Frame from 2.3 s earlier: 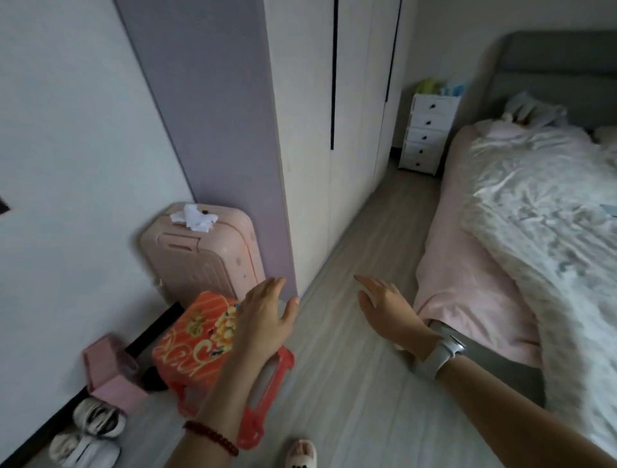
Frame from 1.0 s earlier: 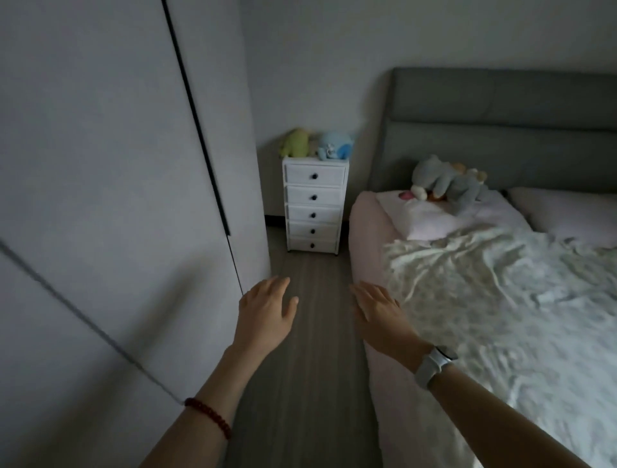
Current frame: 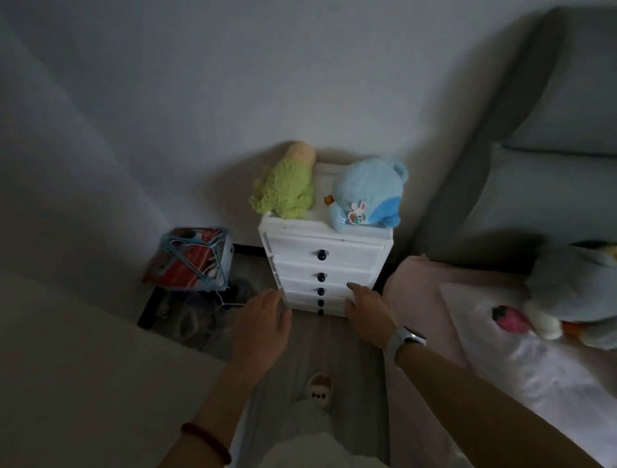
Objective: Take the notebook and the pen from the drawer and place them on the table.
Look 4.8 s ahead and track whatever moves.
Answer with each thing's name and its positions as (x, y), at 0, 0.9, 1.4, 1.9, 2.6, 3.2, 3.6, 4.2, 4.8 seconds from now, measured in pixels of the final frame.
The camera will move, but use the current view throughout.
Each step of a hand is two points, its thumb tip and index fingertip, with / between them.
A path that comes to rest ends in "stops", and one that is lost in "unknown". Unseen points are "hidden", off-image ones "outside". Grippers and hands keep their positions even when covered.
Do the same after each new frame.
purple illustrated notebook: hidden hidden (311, 242) (311, 242) (309, 268) (316, 265) (306, 263) (299, 257) (273, 250)
black pen: hidden hidden hidden (331, 265) (331, 272) (340, 268) (336, 266) (309, 249) (273, 254)
left hand: (287, 307)/(280, 291) (284, 264)/(286, 244) (296, 257)/(301, 248) (290, 304)/(293, 291) (303, 271)/(289, 255) (304, 257)/(300, 255) (291, 264)/(292, 264) (288, 262)/(287, 256) (264, 242)/(258, 242)
right hand: (346, 300)/(348, 283) (319, 256)/(325, 259) (328, 261)/(328, 258) (334, 288)/(335, 293) (328, 278)/(333, 280) (337, 267)/(336, 281) (330, 264)/(330, 270) (313, 259)/(312, 254) (302, 260)/(299, 255)

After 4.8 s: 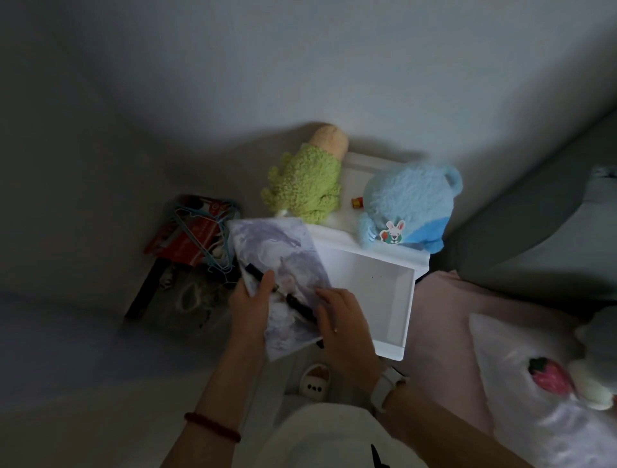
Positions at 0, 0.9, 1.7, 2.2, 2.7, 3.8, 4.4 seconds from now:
white plastic drawer with black knob: (345, 295) (336, 266) (350, 287) hidden hidden hidden hidden
purple illustrated notebook: (282, 285) (238, 272) (447, 359) hidden hidden hidden hidden
black pen: (281, 293) (236, 288) (414, 362) hidden hidden hidden hidden
left hand: (272, 272)/(265, 266) (237, 267)/(227, 259) (423, 316)/(419, 324) unknown
right hand: (318, 304)/(314, 293) (339, 271)/(321, 255) (492, 388)/(485, 391) unknown

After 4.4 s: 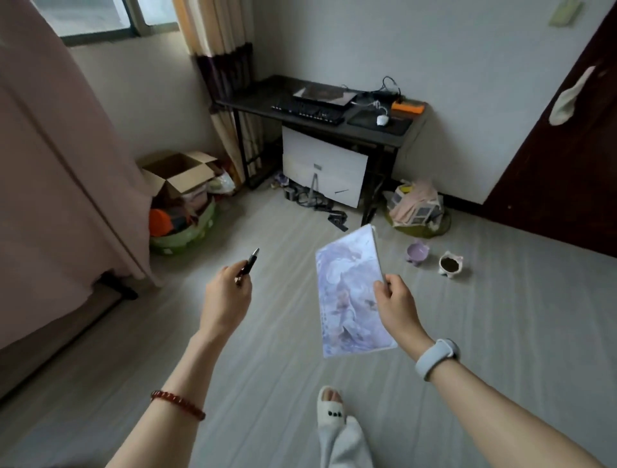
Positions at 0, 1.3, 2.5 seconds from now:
purple illustrated notebook: (354, 292) (263, 87) (244, 89)
black pen: (247, 267) (232, 81) (251, 92)
left hand: (243, 275)/(248, 262) (230, 82)/(232, 81) (252, 92)/(250, 89)
right hand: (376, 284)/(377, 292) (272, 88)/(271, 88) (257, 90)/(256, 90)

